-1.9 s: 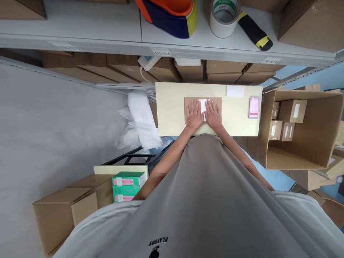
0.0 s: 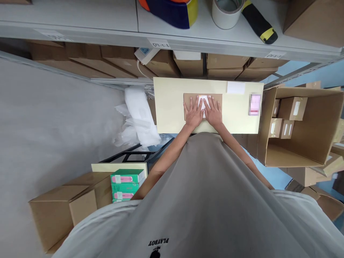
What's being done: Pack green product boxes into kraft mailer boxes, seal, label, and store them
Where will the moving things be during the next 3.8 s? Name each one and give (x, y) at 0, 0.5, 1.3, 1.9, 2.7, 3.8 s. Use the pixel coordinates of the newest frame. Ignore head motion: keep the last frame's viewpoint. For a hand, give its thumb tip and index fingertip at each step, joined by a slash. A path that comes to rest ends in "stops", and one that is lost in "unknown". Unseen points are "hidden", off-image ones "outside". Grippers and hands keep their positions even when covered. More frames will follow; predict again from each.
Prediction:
left hand: (204, 108)/(202, 99) (205, 108)/(202, 99) (205, 108)/(202, 99) (204, 108)/(202, 99) (204, 110)/(203, 100) (181, 113)/(181, 113)
right hand: (205, 108)/(203, 99) (205, 108)/(205, 98) (204, 106)/(205, 97) (204, 107)/(205, 97) (205, 108)/(206, 98) (217, 124)/(219, 112)

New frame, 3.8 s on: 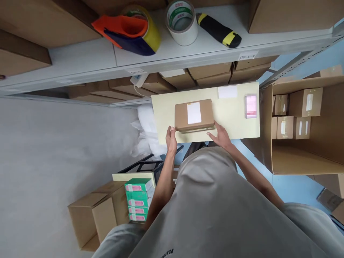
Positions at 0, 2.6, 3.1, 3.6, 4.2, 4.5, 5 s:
sealed kraft box with white label: (194, 116) (273, 150) (271, 140) (271, 140) hidden hidden hidden
right hand: (209, 132)/(212, 119) (295, 152)/(295, 151) (292, 147)/(293, 146) (298, 148)/(298, 144) (203, 191)/(202, 167) (161, 214)/(159, 198) (123, 210)/(123, 205)

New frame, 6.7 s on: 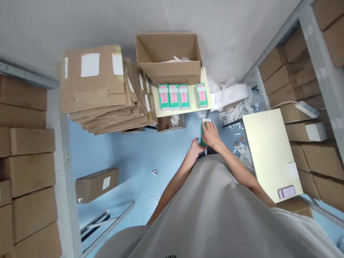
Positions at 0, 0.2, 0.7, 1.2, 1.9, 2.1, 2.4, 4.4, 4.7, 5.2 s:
green product box: (205, 133) (215, 138) (238, 144) (259, 148) (264, 151) (264, 149) (271, 146) (277, 149) (280, 150) (279, 145)
left hand: (198, 138)/(202, 138) (206, 140)/(210, 142) (232, 141)/(232, 142) (266, 139)/(265, 139) (279, 146)/(279, 144) (270, 145)/(270, 144) (267, 152)/(268, 150) (280, 154)/(274, 147) (278, 152)/(273, 147) (277, 152)/(276, 142)
right hand: (203, 133)/(202, 122) (215, 141)/(217, 128) (245, 149)/(254, 142) (259, 158)/(268, 157) (260, 158)/(263, 160) (264, 154)/(263, 157) (273, 153)/(270, 153) unknown

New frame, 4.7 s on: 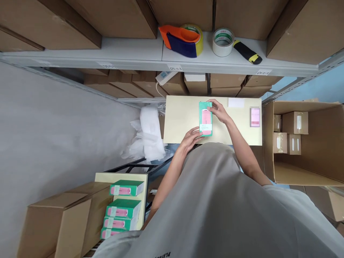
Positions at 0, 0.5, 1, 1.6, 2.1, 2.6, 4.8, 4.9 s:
green product box: (206, 119) (201, 117) (201, 119) (200, 118) (203, 123) (201, 121) (199, 126) (202, 116)
left hand: (203, 133)/(200, 129) (204, 131)/(194, 125) (198, 133)/(197, 130) (202, 132)/(192, 126) (199, 136)/(200, 132) (203, 132)/(197, 128) (198, 123)/(199, 123) (200, 124)/(199, 123)
right hand: (206, 108)/(208, 104) (200, 108)/(205, 102) (202, 108)/(205, 103) (198, 110)/(203, 99) (205, 114)/(207, 107) (200, 113)/(207, 100) (200, 136)/(197, 130) (201, 127)/(200, 119)

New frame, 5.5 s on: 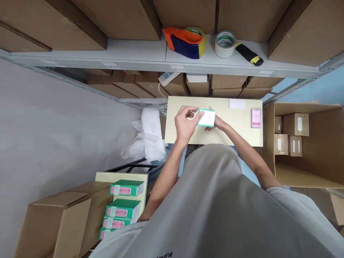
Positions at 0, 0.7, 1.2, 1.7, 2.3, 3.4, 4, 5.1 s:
green product box: (206, 118) (190, 129) (173, 114) (176, 111) stops
left hand: (202, 112)/(198, 111) (178, 130)/(177, 127) (177, 126)/(174, 125) (171, 124)/(173, 128) (141, 173)/(149, 174) outside outside outside
right hand: (206, 107)/(203, 118) (196, 121)/(200, 125) (172, 103)/(175, 99) unknown

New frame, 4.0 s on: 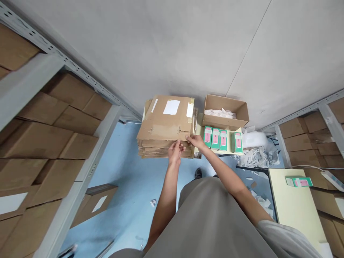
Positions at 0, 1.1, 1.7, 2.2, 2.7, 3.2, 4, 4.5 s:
folding kraft mailer box: (167, 118) (191, 121) (259, 150) (310, 187) (338, 236) (313, 228) stops
left hand: (181, 137)/(180, 143) (185, 145)/(184, 143) (253, 160)/(249, 155) (311, 193)/(299, 184) (343, 222)/(329, 211) unknown
right hand: (181, 135)/(189, 142) (215, 144)/(212, 141) (271, 171)/(262, 165) (313, 215)/(302, 217) outside outside outside outside

